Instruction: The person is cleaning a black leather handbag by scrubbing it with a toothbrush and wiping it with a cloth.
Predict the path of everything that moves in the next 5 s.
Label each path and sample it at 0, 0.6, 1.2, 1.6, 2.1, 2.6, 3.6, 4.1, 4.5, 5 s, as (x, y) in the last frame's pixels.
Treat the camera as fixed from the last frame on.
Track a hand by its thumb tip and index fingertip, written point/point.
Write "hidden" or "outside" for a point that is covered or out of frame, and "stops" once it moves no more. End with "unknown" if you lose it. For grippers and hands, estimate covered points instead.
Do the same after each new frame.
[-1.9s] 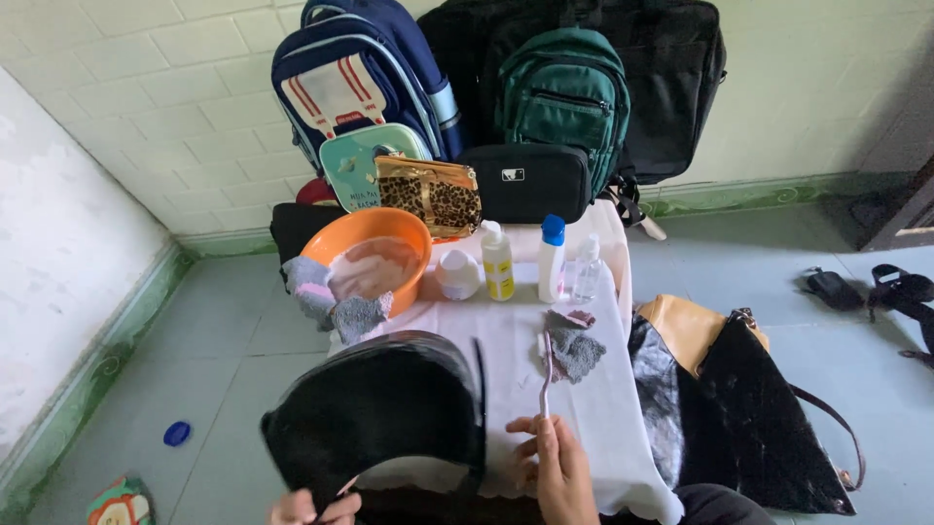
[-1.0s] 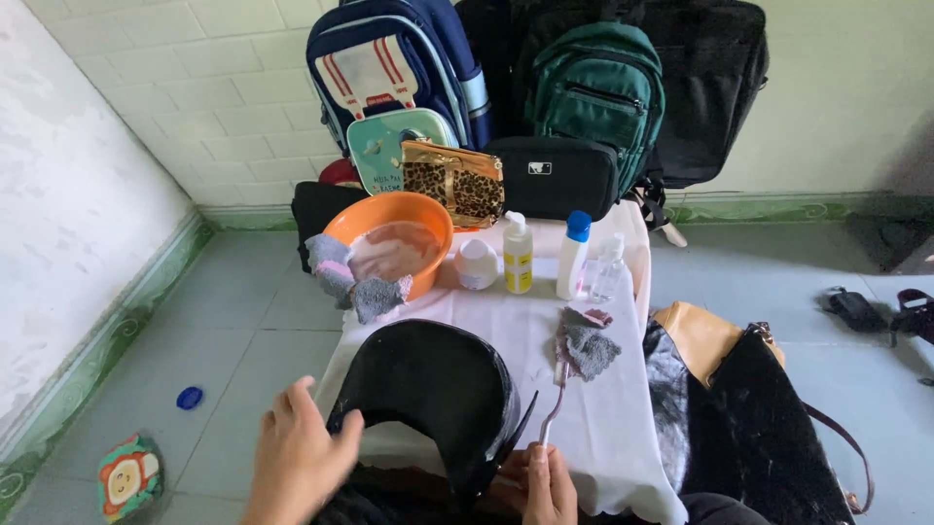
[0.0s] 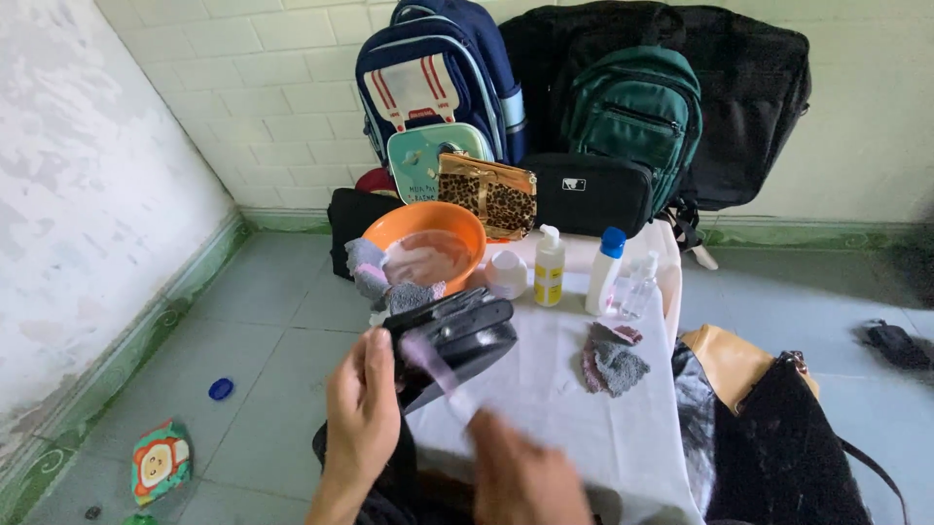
black leather handbag: (445, 343) (468, 340) (486, 313) (498, 337) (476, 364) (422, 389) (501, 383) (469, 368) (466, 356) (466, 357)
pink and white toothbrush: (442, 376) (482, 372) (460, 377) (528, 361) (480, 421) (524, 396) (579, 398) (533, 361) (481, 398) (551, 335)
left hand: (383, 342)/(401, 369) (408, 331)/(430, 338) (423, 329)/(443, 355) (445, 365)/(461, 347) (403, 394)/(415, 365) (339, 343)/(360, 340) (453, 419)/(465, 336) (438, 425)/(404, 339) (430, 411)/(400, 330) (436, 407)/(400, 331)
right hand: (487, 449)/(474, 427) (501, 443)/(499, 425) (494, 443)/(493, 422) (543, 433)/(544, 434) (509, 468)/(537, 475) (539, 447)/(543, 473) (580, 431)/(559, 459) (535, 413)/(537, 428) (506, 444)/(521, 450) (560, 375)/(569, 397)

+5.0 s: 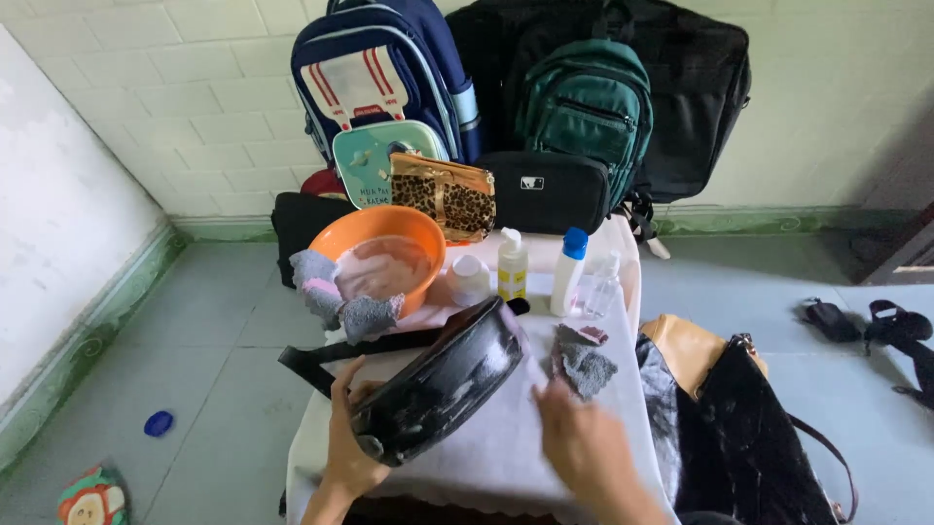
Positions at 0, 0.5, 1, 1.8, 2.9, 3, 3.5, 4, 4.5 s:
black leather handbag: (438, 382) (460, 375) (482, 372) (483, 367) (484, 364) (480, 366) (472, 363) (479, 362) (443, 376)
pink and white toothbrush: (527, 351) (504, 406) (498, 439) (511, 437) (478, 435) (529, 394) (482, 431) (481, 448) (514, 380)
left hand: (409, 441)/(363, 360) (448, 434)/(378, 352) (466, 437)/(412, 347) (479, 430)/(444, 368) (469, 422)/(441, 362) (459, 425)/(436, 366) (460, 421)/(433, 368) (466, 429)/(439, 369) (430, 455)/(402, 401)
right hand: (540, 394)/(550, 416) (535, 458)/(538, 438) (538, 492)/(552, 499) (537, 507)/(545, 490) (516, 485)/(514, 477) (567, 458)/(558, 448) (522, 499)/(521, 476) (521, 517)/(512, 483) (537, 432)/(545, 438)

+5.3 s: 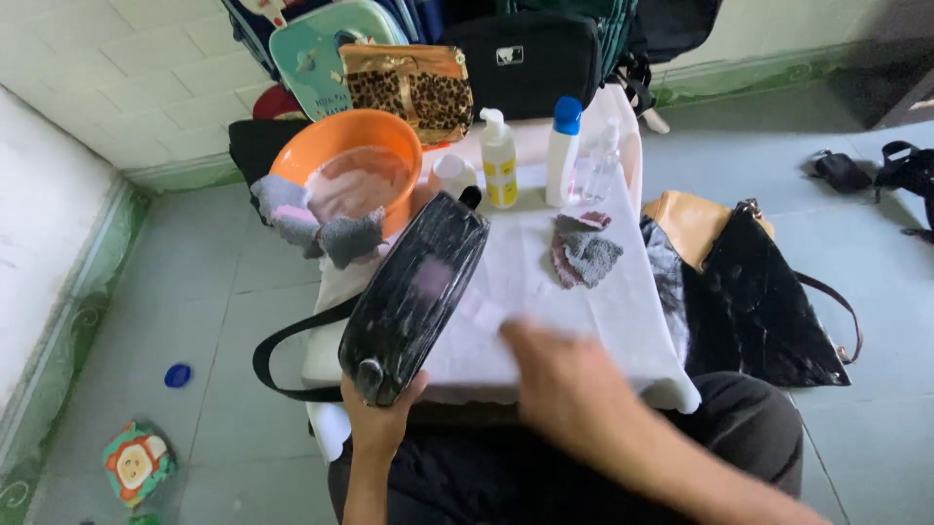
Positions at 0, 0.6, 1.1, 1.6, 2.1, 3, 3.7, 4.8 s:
black leather handbag: (413, 296) (411, 293) (409, 300) (446, 309) (440, 306) (421, 302) (430, 294) (452, 287)
pink and white toothbrush: (464, 299) (465, 304) (462, 280) (478, 261) (438, 379) (452, 373) (483, 339) (458, 372)
left hand: (425, 376)/(379, 335) (421, 376)/(392, 338) (418, 383)/(386, 346) (438, 386)/(401, 327) (434, 387)/(394, 328) (427, 381)/(393, 334) (435, 368)/(386, 322) (462, 365)/(409, 302)
right hand: (528, 361)/(509, 343) (536, 371)/(514, 347) (510, 337)/(501, 337) (528, 299)/(530, 307) (507, 416)/(493, 407) (507, 409)/(503, 418) (531, 376)/(519, 355) (514, 412)/(510, 388)

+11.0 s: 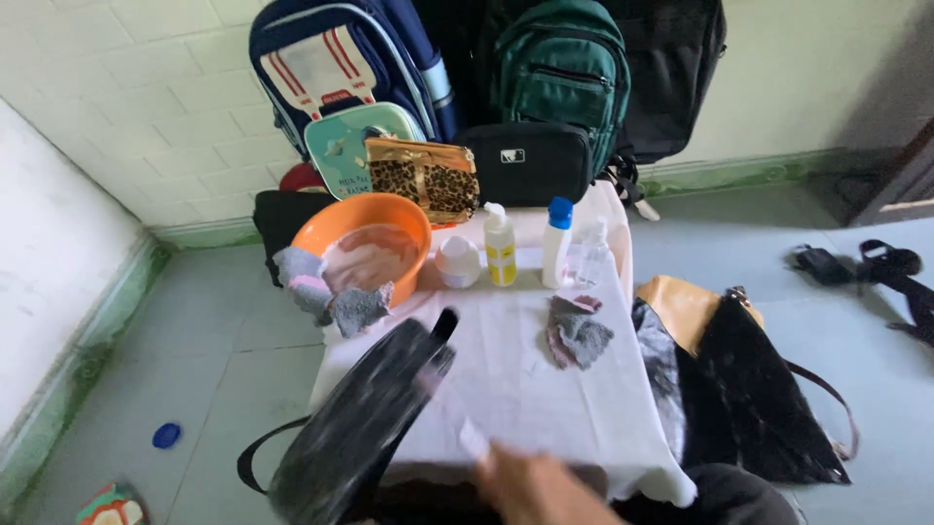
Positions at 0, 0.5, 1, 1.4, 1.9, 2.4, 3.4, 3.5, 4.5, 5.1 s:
black leather handbag: hidden hidden (324, 452) (341, 443) (421, 391) (433, 409) (393, 436) (378, 431) (363, 434) (392, 456)
pink and white toothbrush: (455, 413) (463, 385) (424, 401) (418, 405) (499, 377) (439, 432) (425, 475) (424, 480) (481, 375) (508, 395)
right hand: (490, 471)/(494, 483) (491, 442)/(481, 436) (453, 442)/(447, 441) (447, 448)/(439, 458) (520, 430)/(506, 434) (511, 456)/(513, 439) unknown

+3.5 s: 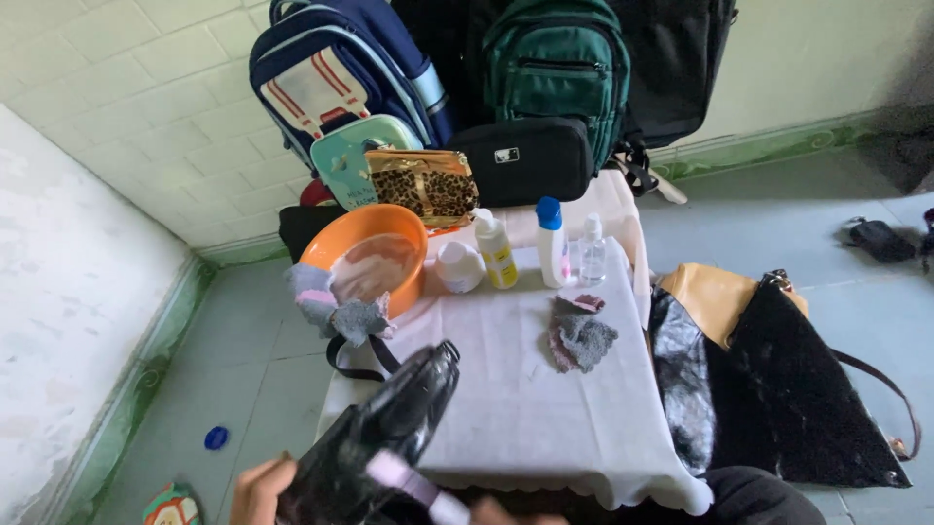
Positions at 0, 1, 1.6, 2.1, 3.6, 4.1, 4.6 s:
black leather handbag: (372, 440) (371, 441) (397, 462) (394, 467) (445, 402) (428, 419) (426, 416)
pink and white toothbrush: (419, 489) (465, 386) (485, 406) (502, 432) (505, 408) (501, 405) (484, 419)
left hand: (318, 494)/(299, 473) (297, 490)/(296, 496) (323, 515)/(326, 513) (317, 521)/(316, 506) (452, 453)/(419, 418) (442, 473)/(395, 443) (442, 473)/(395, 442)
right hand: (467, 491)/(481, 506) (498, 458)/(487, 462) (518, 450)/(535, 489) (538, 482)/(546, 518) (538, 467)/(546, 498) (531, 454)/(542, 484) (521, 462)/(533, 487)

